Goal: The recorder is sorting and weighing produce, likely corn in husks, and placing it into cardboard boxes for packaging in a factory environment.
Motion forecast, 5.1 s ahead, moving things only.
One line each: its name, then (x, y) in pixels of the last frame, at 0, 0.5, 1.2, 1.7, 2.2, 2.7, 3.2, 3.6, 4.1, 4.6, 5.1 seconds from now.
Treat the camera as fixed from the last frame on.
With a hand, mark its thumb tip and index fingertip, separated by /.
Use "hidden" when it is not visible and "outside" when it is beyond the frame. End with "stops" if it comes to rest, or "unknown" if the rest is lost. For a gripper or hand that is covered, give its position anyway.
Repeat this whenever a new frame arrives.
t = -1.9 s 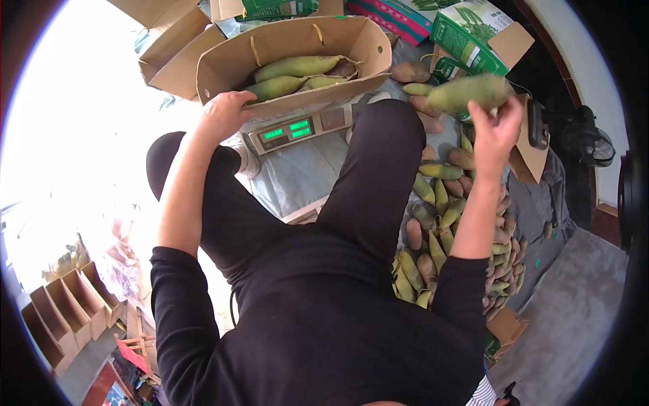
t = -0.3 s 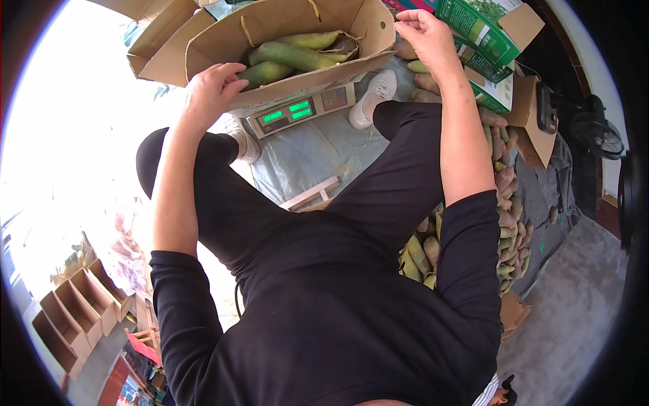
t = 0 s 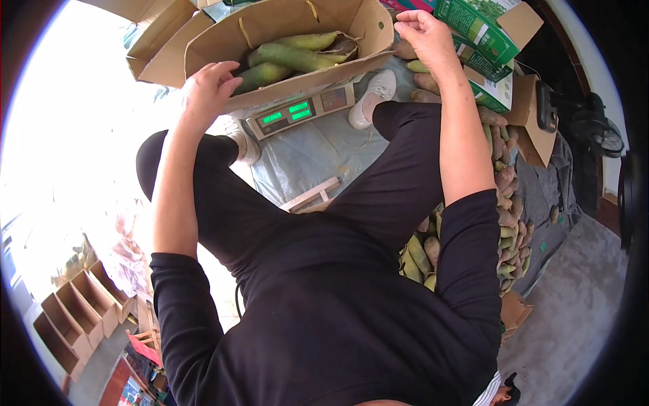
green printed cardboard gift box: (290, 51) (290, 51) (290, 51) (284, 46) (287, 44) (270, 38) (188, 67) (151, 183) (196, 257) (198, 270) (198, 270)
long green radish: (292, 57) (292, 57) (292, 57) (290, 58) (293, 58) (284, 50) (208, 71) (164, 172) (204, 246) (203, 249) hidden
left hand: (235, 81)/(236, 65) (204, 65)/(185, 44) (186, 65)/(175, 69) (202, 78)/(201, 81) (210, 74)/(209, 75) (189, 58)/(192, 65) (123, 107)/(140, 103) (136, 224)/(142, 215) (175, 286)/(185, 282) (159, 239)/(150, 240) (223, 184)/(214, 176)
right hand: (398, 25)/(398, 18) (398, 23)/(404, 14) (385, 2)/outside (380, 25)/(380, 22) (383, 28)/(379, 24) (379, 16)/(377, 6) outside (166, 126)/(175, 99) (209, 223)/(215, 211) (204, 53)/(208, 46) (349, 54)/(347, 48)

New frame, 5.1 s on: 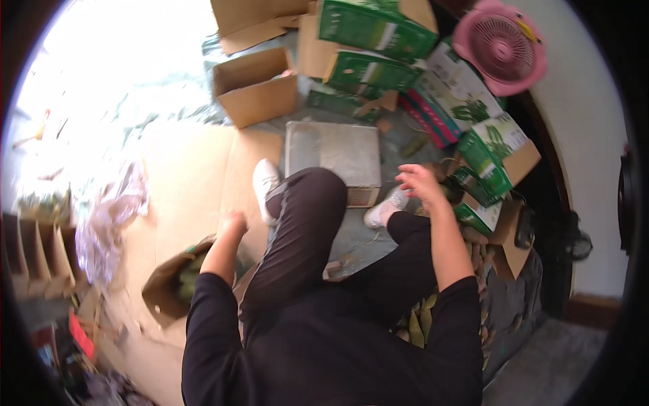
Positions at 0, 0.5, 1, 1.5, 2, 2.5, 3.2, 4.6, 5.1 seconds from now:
green printed cardboard gift box: (497, 154) (497, 154) (497, 154) (497, 154) (504, 152) (496, 152) (481, 169) (342, 121) (347, 140)
left hand: (242, 229)/(236, 218) (235, 259)/(231, 251) (219, 299)/(218, 287) (246, 168)/(247, 160) (304, 156)/(304, 142) (298, 157)/(297, 144) (285, 160)/(281, 148) (270, 158)/(267, 146) (291, 166)/(286, 160)
right hand: (401, 173)/(399, 166) (390, 180)/(390, 172) (388, 179)/(388, 171) (403, 168)/(401, 159) (513, 171)/(517, 169) (511, 178)/(512, 184) (520, 187)/(517, 181) (403, 169)/(398, 162) (407, 169)/(397, 162)

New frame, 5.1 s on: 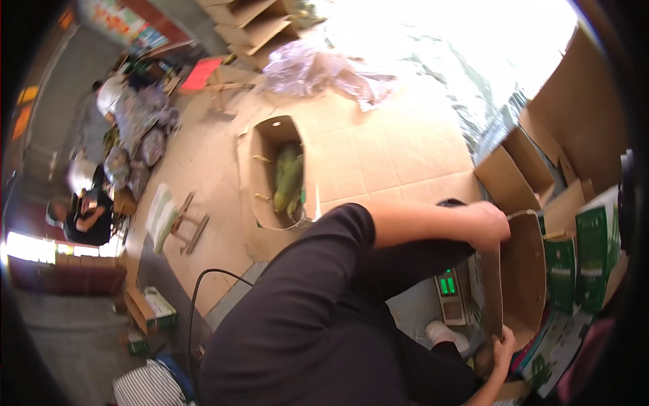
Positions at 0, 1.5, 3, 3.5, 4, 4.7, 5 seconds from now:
green radish: hidden hidden (362, 401) (362, 401) outside outside (516, 395)
left hand: (494, 249)/(494, 241) (501, 255)/(501, 249) (508, 246)/(520, 242) (510, 239)/(520, 233) (510, 245)/(518, 240) (490, 267)/(503, 264) (483, 279)/(487, 276)
right hand: (495, 339)/(499, 328) (485, 332)/(488, 327) (345, 352)/(344, 354) (352, 394)/(350, 389) (340, 403)/(338, 405) outside outside

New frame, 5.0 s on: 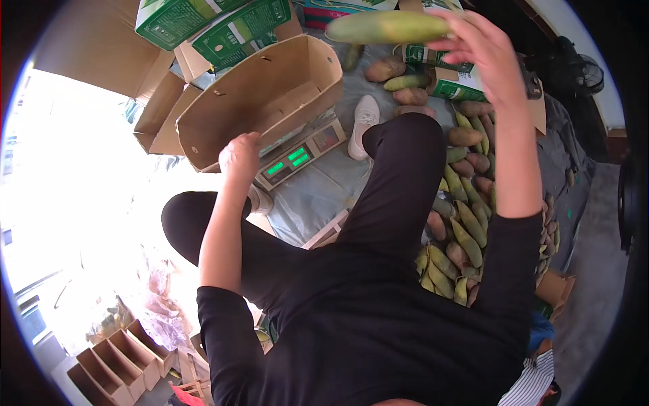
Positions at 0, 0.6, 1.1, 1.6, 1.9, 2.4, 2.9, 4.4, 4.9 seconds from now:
green radish: (385, 27) (258, 133) hidden hidden hidden hidden (292, 126) stops
green radish: (467, 243) (467, 243) (467, 243) (467, 243) (474, 236) (464, 233) (462, 204) (305, 106) (305, 106)
left hand: (257, 147)/(255, 140) (252, 153)/(250, 146) (246, 151)/(246, 143) (242, 152)/(240, 145) (237, 152)/(235, 142) (246, 156)/(246, 145) (261, 162)/(266, 154) (258, 155)/(257, 145) (255, 154)/(255, 146)
right hand: (456, 19)/(435, 14) (246, 119)/(253, 114) (458, 127)/(459, 128) (475, 246)/(477, 243) (474, 253)/(479, 245) (468, 256)/(473, 248) (471, 230)/(482, 212) (458, 134)/(462, 124) (433, 258)/(438, 259)

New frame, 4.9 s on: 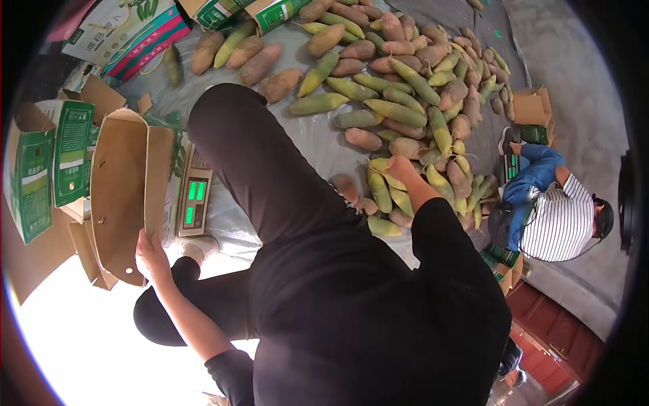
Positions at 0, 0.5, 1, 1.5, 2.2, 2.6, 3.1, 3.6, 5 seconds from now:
green radish: (439, 130) (433, 127) (435, 120) (331, 18) (129, 219) (155, 207) stops
green radish: (381, 165) (381, 165) (381, 165) (381, 165) (381, 165) (381, 165) (381, 165) (402, 167) (248, 25)
right hand: (384, 169)/(390, 166) (433, 153)/(435, 153) (439, 111)/(444, 115) (359, 6)/(359, 13) (107, 235)/(109, 226) (123, 121)/(119, 113) (379, 125)/(379, 126) (372, 166)/(370, 158) (267, 18)/outside

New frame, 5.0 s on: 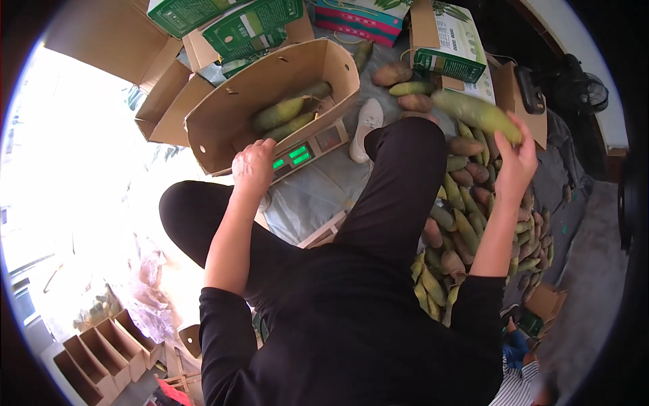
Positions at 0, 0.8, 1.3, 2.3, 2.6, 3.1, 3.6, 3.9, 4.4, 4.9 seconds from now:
green radish: (477, 114) (287, 113) (287, 113) (287, 113) (287, 113) (287, 113) (287, 113) (287, 113) (287, 113) hidden
green radish: (437, 284) (437, 284) (437, 284) (436, 266) (451, 258) (464, 187) (342, 54) (252, 117) stops
left hand: (266, 155)/(270, 150) (261, 149)/(258, 137) (257, 148)/(257, 138) (276, 150)/(277, 140) (268, 155)/(268, 146) (268, 153)/(269, 148) (268, 152)/(268, 148) (267, 153)/(267, 144) (263, 150)/(261, 138) (251, 150)/(248, 138)
right hand: (500, 132)/(511, 115) (469, 143)/(471, 135) (434, 258)/(438, 257) (427, 274)/(427, 276) (449, 262)/(447, 263) (495, 185)/(491, 184) (433, 24)/(407, 25) (359, 46)/(352, 39) (465, 196)/(463, 192) (419, 252)/(422, 250)

